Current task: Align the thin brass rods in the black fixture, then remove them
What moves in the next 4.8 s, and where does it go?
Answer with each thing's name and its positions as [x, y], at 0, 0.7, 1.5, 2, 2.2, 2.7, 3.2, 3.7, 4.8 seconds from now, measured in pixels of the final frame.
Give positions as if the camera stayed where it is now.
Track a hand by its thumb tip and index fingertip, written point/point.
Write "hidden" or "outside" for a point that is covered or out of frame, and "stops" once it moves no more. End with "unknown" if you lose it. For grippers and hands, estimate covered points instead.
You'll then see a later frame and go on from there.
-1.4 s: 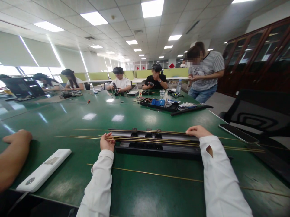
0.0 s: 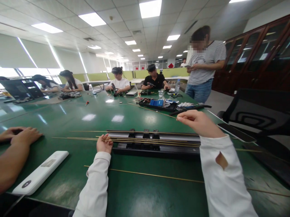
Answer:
thin brass rod: [199, 125] [164, 159] [159, 169] stops
thin brass rod: [147, 133] [147, 133] [148, 133] [151, 133] [154, 133] [155, 134] [164, 134] [163, 133] [168, 134]
left hand: [105, 136]/[107, 135] [102, 162]/[109, 156] [78, 170]/[77, 169] [105, 136]/[105, 138] [109, 134]/[108, 136] [110, 135]/[112, 136] stops
right hand: [178, 119]/[176, 119] [123, 158]/[124, 159] [150, 132]/[149, 132] [166, 133]/[164, 133] [165, 133]/[164, 135] [169, 134]/[169, 136] [180, 135]/[180, 136] [165, 134]/[163, 134] [172, 135]/[170, 136]

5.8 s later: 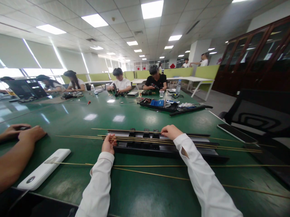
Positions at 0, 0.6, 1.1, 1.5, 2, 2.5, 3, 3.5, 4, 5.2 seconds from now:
thin brass rod: [172, 133] [178, 134] [182, 134] [185, 134] [186, 135] [189, 135] [194, 136] [197, 136] [198, 137] [203, 138]
right hand: [163, 134]/[161, 135] [170, 134]/[168, 136] [175, 135]/[174, 137] [178, 135]/[177, 136] [164, 134]/[161, 134] [168, 134]/[166, 136] [175, 135]/[174, 136] [178, 136]/[177, 137] [171, 134]/[169, 134] [175, 136]/[175, 137]

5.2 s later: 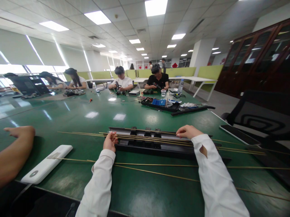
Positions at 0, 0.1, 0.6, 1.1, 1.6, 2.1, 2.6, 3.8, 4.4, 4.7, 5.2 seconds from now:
thin brass rod: [206, 138] [206, 138] [207, 138] [208, 138] [214, 140] [219, 141] [225, 142] hidden [175, 141] [170, 160] [161, 174]
left hand: [113, 132]/[116, 132] [113, 132]/[116, 132] [113, 132]/[116, 132] [113, 132]/[116, 132] [113, 132]/[116, 132] [113, 132]/[116, 132] [113, 132]/[116, 133] [114, 132]/[116, 133] [102, 151]/[102, 148] [94, 163]/[100, 157] [103, 161]/[100, 156]
right hand: [178, 135]/[177, 136] [179, 135]/[178, 137] [177, 135]/[174, 134] [169, 133]/[165, 134] [173, 134]/[171, 135] [179, 135]/[177, 136] [186, 136]/[184, 136] unknown

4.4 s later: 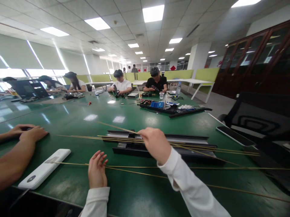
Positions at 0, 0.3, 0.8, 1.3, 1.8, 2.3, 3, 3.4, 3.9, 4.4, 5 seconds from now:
thin brass rod: [170, 143] [167, 162] [158, 177] [158, 174] stops
thin brass rod: hidden hidden hidden hidden hidden [168, 144] [166, 143] [166, 143] [170, 143] [173, 144] [176, 144]
left hand: [100, 154]/[100, 151] [92, 166]/[98, 160] [101, 164]/[98, 159] [105, 161]/[103, 157] [117, 140]/[118, 140] [117, 138]/[119, 138] [114, 138]/[115, 136] [121, 138]/[122, 135] stops
right hand: [144, 135]/[139, 136] [123, 160]/[121, 162] [121, 165]/[118, 163] [132, 147]/[132, 145] [179, 131]/[177, 132] [173, 147]/[171, 144] [168, 141]/[165, 140] [165, 141]/[164, 142] [170, 142]/[170, 143] [173, 142]/[173, 143] [176, 143]/[177, 144]

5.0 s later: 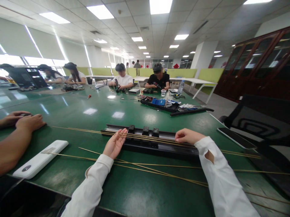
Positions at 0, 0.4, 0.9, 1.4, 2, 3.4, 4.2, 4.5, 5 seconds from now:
thin brass rod: [176, 142] [179, 142] [182, 143] [184, 143] [184, 143] [189, 143] [194, 145] [195, 145] [198, 145]
right hand: [176, 141]/[177, 142] [180, 142]/[181, 143] [185, 143]/[186, 143] [187, 143]/[187, 143] [182, 136]/[181, 137] [173, 140]/[172, 141] [178, 141]/[178, 143] [178, 142]/[178, 143] [181, 142]/[182, 144]

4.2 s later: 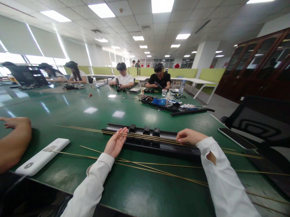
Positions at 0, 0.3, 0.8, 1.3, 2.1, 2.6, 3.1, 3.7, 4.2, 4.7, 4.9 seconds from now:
thin brass rod: [194, 145] [195, 145] [198, 145] [202, 146] [207, 147] [211, 148] [219, 148] [234, 136] [165, 146] [163, 170] [162, 192]
left hand: [120, 132]/[122, 128] [119, 133]/[121, 128] [119, 133]/[121, 129] [119, 133]/[121, 128] [119, 133]/[121, 128] [119, 133]/[121, 129] [119, 133]/[121, 128] [119, 133]/[121, 129] [87, 166]/[86, 159] [92, 166]/[90, 161] [96, 164]/[95, 159]
right hand: [178, 141]/[178, 142] [178, 141]/[179, 143] [181, 142]/[182, 144] [185, 143]/[186, 144] [191, 144]/[191, 145] [195, 144]/[194, 146] [206, 144]/[204, 146] [221, 135]/[218, 135] [147, 146]/[143, 148] [142, 161]/[139, 164] [147, 156]/[144, 158]

